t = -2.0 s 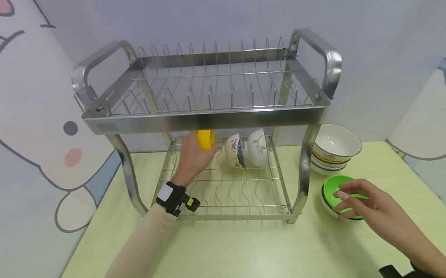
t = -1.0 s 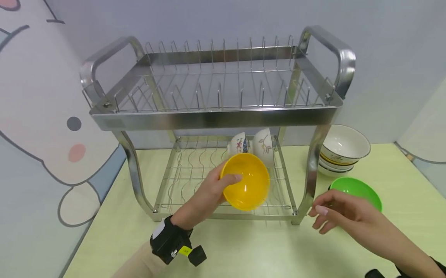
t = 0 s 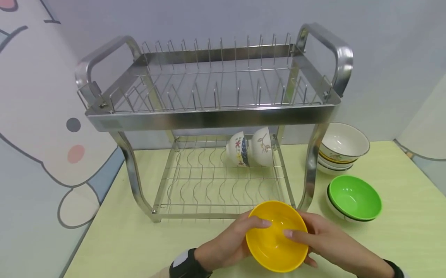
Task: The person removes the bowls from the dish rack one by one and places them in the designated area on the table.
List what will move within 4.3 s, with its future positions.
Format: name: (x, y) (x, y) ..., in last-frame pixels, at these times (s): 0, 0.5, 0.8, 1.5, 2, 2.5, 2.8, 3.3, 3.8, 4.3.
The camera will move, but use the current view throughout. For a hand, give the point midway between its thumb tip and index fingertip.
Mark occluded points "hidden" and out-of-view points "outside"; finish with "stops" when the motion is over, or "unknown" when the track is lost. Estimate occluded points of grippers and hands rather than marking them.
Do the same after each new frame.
yellow plastic bowl: (277, 236) (278, 236) (280, 235) (315, 217) (349, 212) (360, 211) (367, 209) (378, 197) (373, 189) (363, 193)
left hand: (270, 214) (272, 215) (272, 213) (257, 185) (240, 162) (232, 154) (232, 150) (235, 146) (236, 142) (240, 144)
right hand: (276, 223) (277, 223) (279, 221) (315, 210) (347, 208) (360, 209) (365, 208) (373, 197) (373, 189) (365, 187)

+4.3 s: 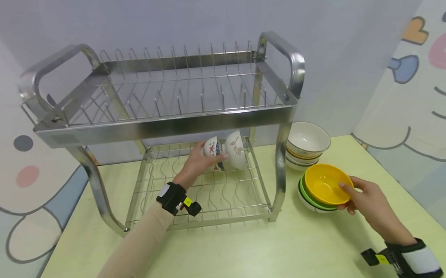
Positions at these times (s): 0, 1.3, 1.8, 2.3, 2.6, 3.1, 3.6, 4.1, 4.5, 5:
yellow plastic bowl: (328, 185) (321, 190) stops
white bowl with blue and red pattern: (213, 151) (214, 150) (215, 150) (214, 149) (208, 147) (203, 146) (213, 158) (233, 192) (249, 220) (263, 241)
left hand: (214, 148) (217, 148) (217, 149) (216, 148) (212, 146) (208, 146) (212, 152) (226, 182) (241, 206) (253, 226)
right hand: (330, 179) (331, 178) (335, 178) (336, 179) (336, 178) (335, 174) (323, 176) (293, 199) (270, 211) (262, 223)

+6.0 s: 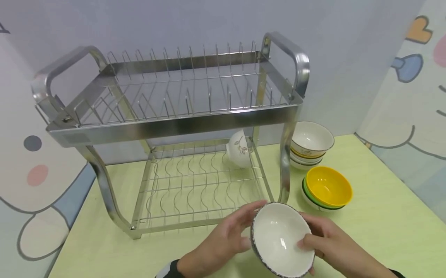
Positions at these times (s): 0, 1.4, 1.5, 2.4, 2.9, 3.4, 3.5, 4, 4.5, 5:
white bowl with blue and red pattern: (282, 240) (324, 204) (325, 201) (334, 179) (331, 181) stops
left hand: (255, 214) (235, 153) (235, 150) (239, 139) (239, 138) (242, 138) (241, 139) (241, 140) stops
right hand: (285, 225) (325, 203) (327, 201) (337, 183) (337, 178) stops

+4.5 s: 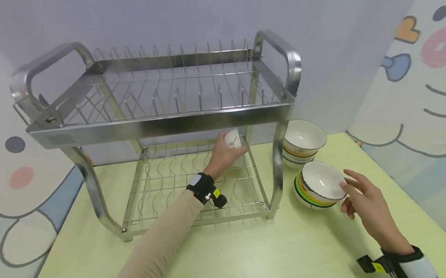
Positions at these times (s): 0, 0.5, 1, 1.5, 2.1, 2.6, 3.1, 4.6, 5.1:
white bowl with floral sprig and brown rim: (233, 142) (234, 143) (230, 141) (217, 141) (223, 167) (238, 199) (251, 227) (314, 185) (328, 174)
left hand: (235, 140) (236, 142) (233, 140) (220, 139) (218, 156) (227, 181) (238, 205) (214, 197) (209, 207)
right hand: (333, 174) (331, 176) (336, 175) (334, 175) (311, 186) (287, 194) (264, 207) (319, 180) (335, 172)

